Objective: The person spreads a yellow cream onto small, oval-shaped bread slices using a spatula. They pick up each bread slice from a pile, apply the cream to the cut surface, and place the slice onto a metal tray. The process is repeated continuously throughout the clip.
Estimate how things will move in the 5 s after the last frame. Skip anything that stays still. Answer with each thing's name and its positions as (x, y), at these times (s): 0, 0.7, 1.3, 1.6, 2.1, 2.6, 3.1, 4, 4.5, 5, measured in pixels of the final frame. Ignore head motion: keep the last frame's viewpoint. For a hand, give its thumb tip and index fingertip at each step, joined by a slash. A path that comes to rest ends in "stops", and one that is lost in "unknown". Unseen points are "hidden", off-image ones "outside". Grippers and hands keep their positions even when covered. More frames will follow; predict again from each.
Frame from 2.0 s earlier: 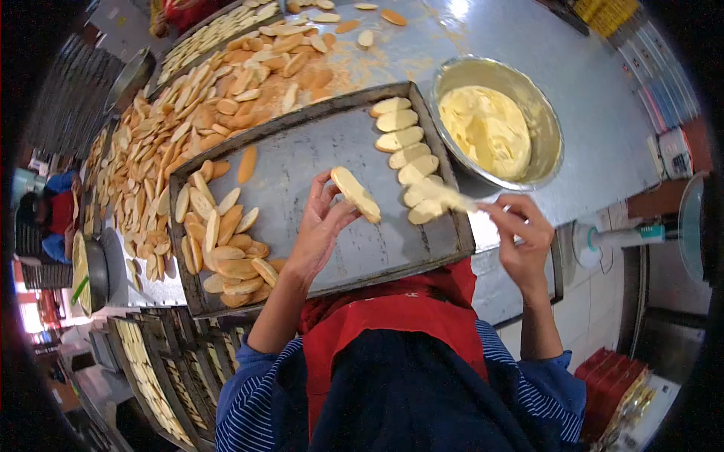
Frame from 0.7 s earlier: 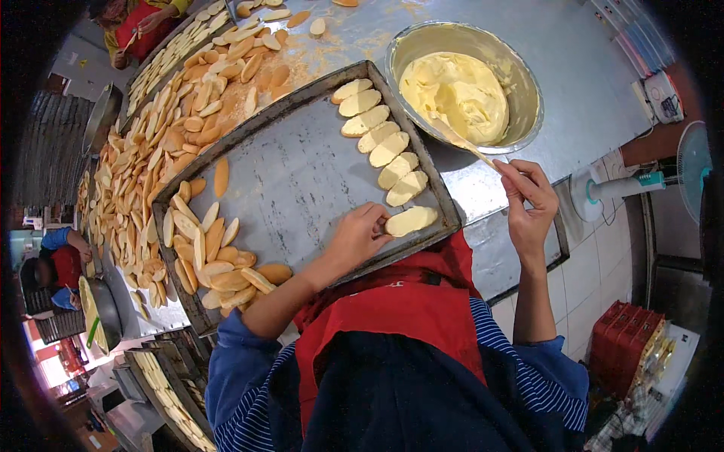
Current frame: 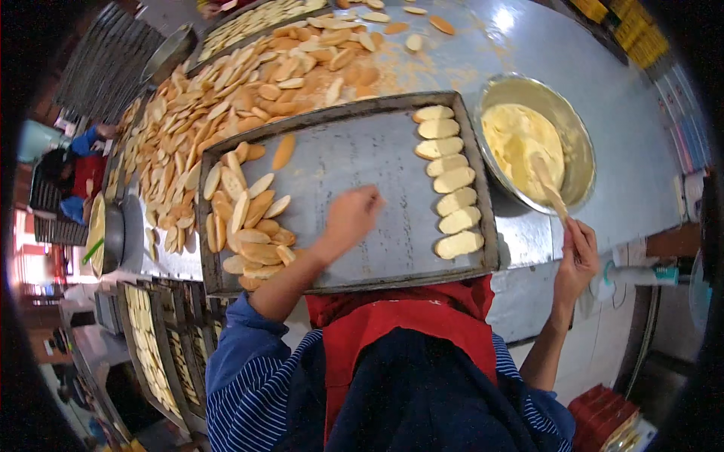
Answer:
cream-coated spatula: (550, 188) (529, 185) (521, 170) (535, 185) (476, 184) (430, 197) (430, 208) (431, 220) (463, 211) (493, 201)
oval bread slice: (283, 151) (309, 139) (358, 160) (361, 162) (403, 170) (388, 166) (375, 165) (370, 175) (374, 207) (434, 264)
left hand: (378, 203)/(372, 196) (310, 150)/(305, 148) (341, 164)/(352, 154) (344, 169)/(352, 156) (380, 177)/(398, 164) (367, 174)/(388, 163) (360, 173)/(365, 154) (364, 183)/(355, 154) (367, 206)/(365, 186) (420, 273)/(417, 254)
right hand: (569, 232)/(571, 216) (542, 187)/(538, 179) (540, 177)/(536, 169) (554, 190)/(550, 182) (505, 212)/(501, 194) (486, 237)/(467, 212) (493, 242)/(472, 221) (498, 238)/(470, 217) (524, 240)/(504, 219) (538, 236)/(529, 215)

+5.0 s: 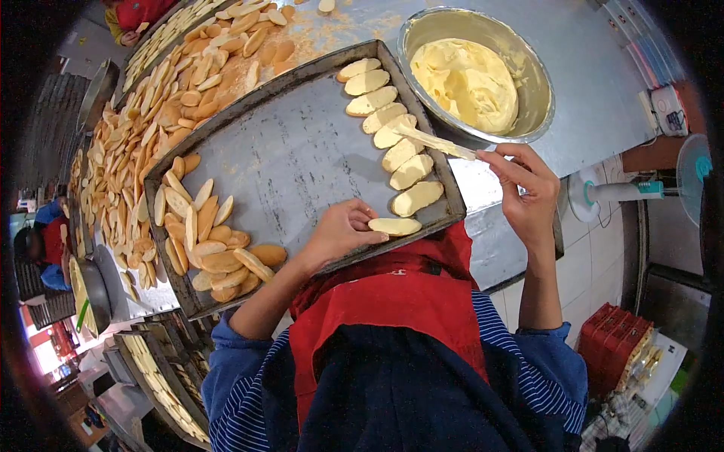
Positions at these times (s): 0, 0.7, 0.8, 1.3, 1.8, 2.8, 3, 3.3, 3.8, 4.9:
cream-coated spatula: (439, 144) (442, 134) (450, 131) (486, 134) (487, 103) (477, 114) (480, 102) (463, 107) (489, 98) (448, 115)
oval bread slice: (395, 226) (421, 218) stops
oval bread slice: (191, 227) (191, 227) (191, 227) (191, 227) (190, 231) (226, 185) (240, 171) (266, 159) (291, 141) (337, 134)
left hand: (383, 239)/(375, 220) (395, 214)/(383, 194) (378, 192)/(370, 175) (225, 207)/(245, 183) (199, 245)/(186, 238) (210, 188)/(227, 174) (225, 177)/(243, 161) (251, 165)/(265, 148) (282, 151)/(284, 128) (314, 143)/(331, 123)
right hand: (500, 171)/(484, 150) (505, 162)/(491, 142) (509, 160)/(498, 142) (516, 151)/(508, 135) (526, 135)/(519, 118) (495, 114)/(488, 109) (504, 109)/(498, 105) (486, 107)/(480, 101) (511, 109)/(500, 103) (472, 147)/(468, 125)

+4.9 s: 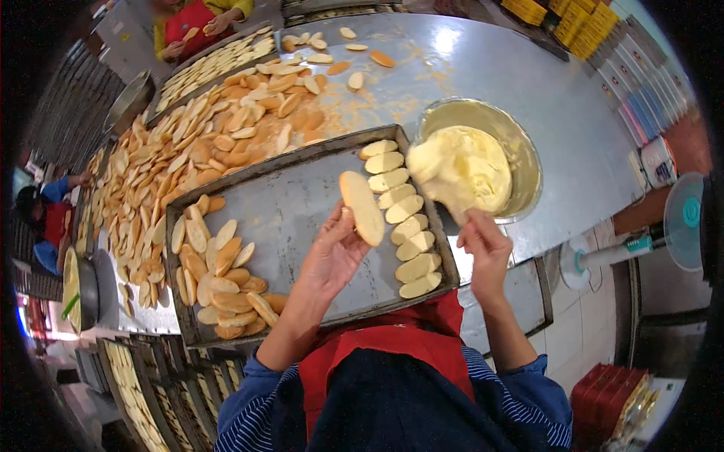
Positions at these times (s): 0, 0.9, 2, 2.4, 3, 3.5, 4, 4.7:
cream-coated spatula: (450, 199) (389, 223) (457, 177) (497, 187) (493, 180) (492, 165) (471, 186) (456, 184)
oval bread slice: (362, 208) (329, 202) (323, 178) (335, 161) stops
oval bread slice: (196, 235) (196, 235) (196, 235) (196, 235) (196, 235) (195, 229) (251, 225) (317, 216)
left hand: (342, 213)/(355, 197) (318, 204)/(327, 190) (323, 180)/(309, 170) (329, 177)/(315, 164) (227, 195)/(224, 188) (210, 230)/(197, 224) (238, 217)/(255, 212) (301, 218)/(319, 205)
right hand: (467, 225)/(465, 208) (454, 252)/(428, 231) (485, 221)/(480, 199) (512, 234)/(513, 213) (514, 223)/(514, 204) (522, 186)/(515, 170) (485, 187)/(479, 179) (486, 197)/(479, 187)

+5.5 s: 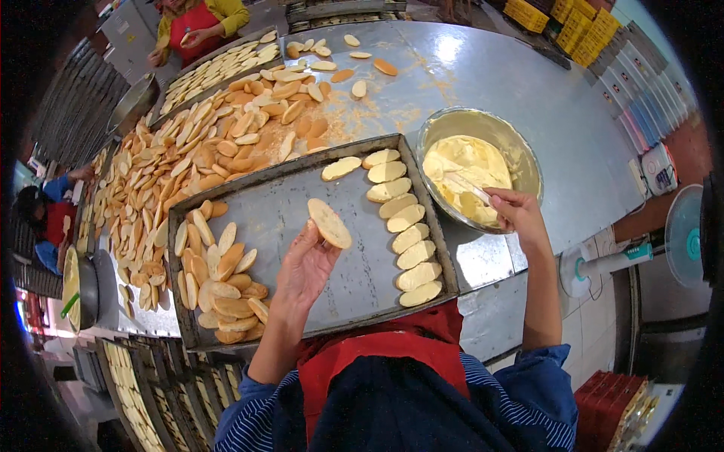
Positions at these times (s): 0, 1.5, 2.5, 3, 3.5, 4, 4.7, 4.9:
cream-coated spatula: (469, 188) (368, 215) (472, 191) (488, 206) (478, 185) (467, 198) (415, 197) (372, 216)
oval bread slice: (329, 223) (341, 237) (347, 181) stops
oval bread slice: (204, 227) (204, 227) (204, 227) (195, 219) (199, 221) (239, 234) (337, 219) (351, 218)
left hand: (310, 223)/(326, 213) (326, 232)/(337, 206) (339, 189)/(320, 173) (210, 225)/(194, 218) (206, 225)/(197, 217) (228, 222)/(241, 218) (313, 218)/(332, 207) (324, 214)/(343, 204)
right hand: (490, 201)/(483, 193) (427, 245)/(404, 227) (496, 233)/(493, 213) (505, 205)/(500, 197) (503, 191)/(494, 188) (483, 196)/(475, 192) (456, 229)/(447, 216) (432, 247)/(412, 227)

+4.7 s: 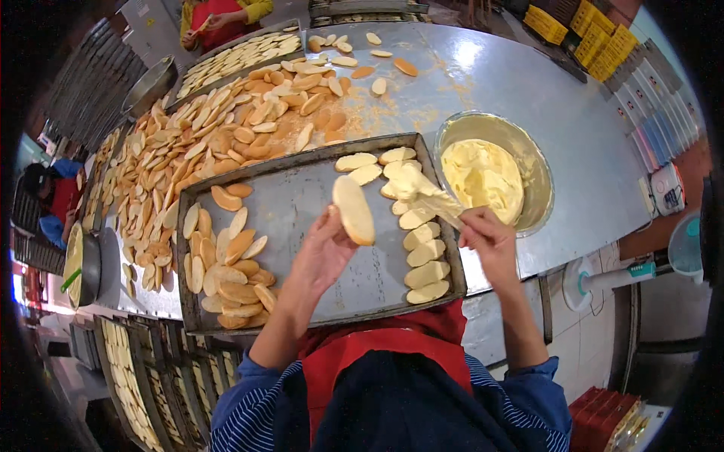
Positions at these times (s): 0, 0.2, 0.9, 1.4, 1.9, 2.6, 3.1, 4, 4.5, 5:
cream-coated spatula: (430, 194) (387, 210) (395, 242) (415, 175) (484, 197) (482, 198) (482, 200) (531, 187) (485, 204) (506, 195)
oval bread slice: (353, 210) (363, 211) (328, 207) (348, 218) (361, 209) (356, 199) (363, 192) stops
curved bread slice: (225, 199) (225, 199) (225, 199) (225, 199) (225, 199) (225, 199) (225, 199) (225, 199) (224, 194) (249, 190)
left hand: (328, 208)/(347, 199) (339, 205)/(359, 196) (325, 206)/(328, 187) (343, 215)/(340, 194) (355, 223)/(340, 204) (353, 212)/(335, 197) (357, 207)/(343, 192) (245, 194)/(236, 191) (232, 195)/(214, 199) (243, 191)/(243, 184)
right hand: (467, 229)/(460, 215) (443, 245)/(426, 223) (452, 264)/(430, 246) (456, 219)/(442, 193) (504, 243)/(502, 219) (501, 240)/(500, 222) (500, 244)/(499, 224) (546, 228)/(546, 208) (501, 206)/(493, 199) (518, 199)/(511, 195)

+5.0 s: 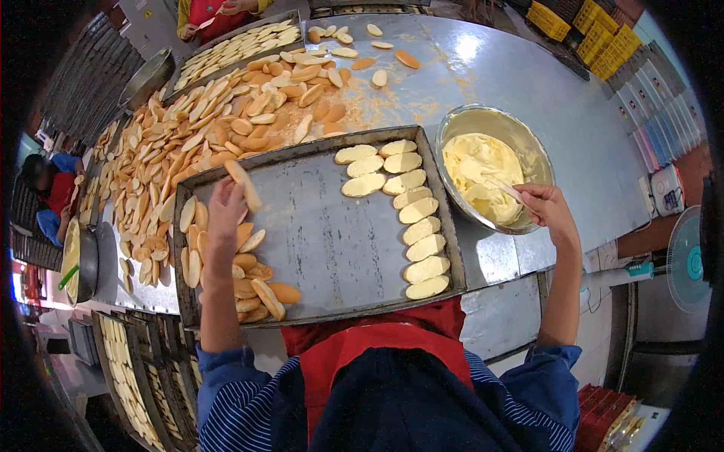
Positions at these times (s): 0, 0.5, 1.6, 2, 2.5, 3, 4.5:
cream-coated spatula: (505, 189) (383, 195) (380, 214) (389, 194) (423, 217) (450, 210) (461, 208)
curved bread slice: (243, 185) (360, 209) (350, 221) (337, 216) (356, 230) (359, 237) (294, 174)
left hand: (237, 186)/(237, 179) (344, 205)/(352, 189) (339, 219)/(344, 192) (333, 215)/(325, 188) (355, 225)/(358, 209) (360, 223)/(361, 223) (280, 187)/(282, 171)
right hand: (517, 193)/(509, 189) (443, 236)/(430, 215) (435, 244)/(415, 228) (442, 230)/(421, 205) (469, 247)/(455, 227) (485, 243)/(480, 226) (491, 241)/(486, 225)

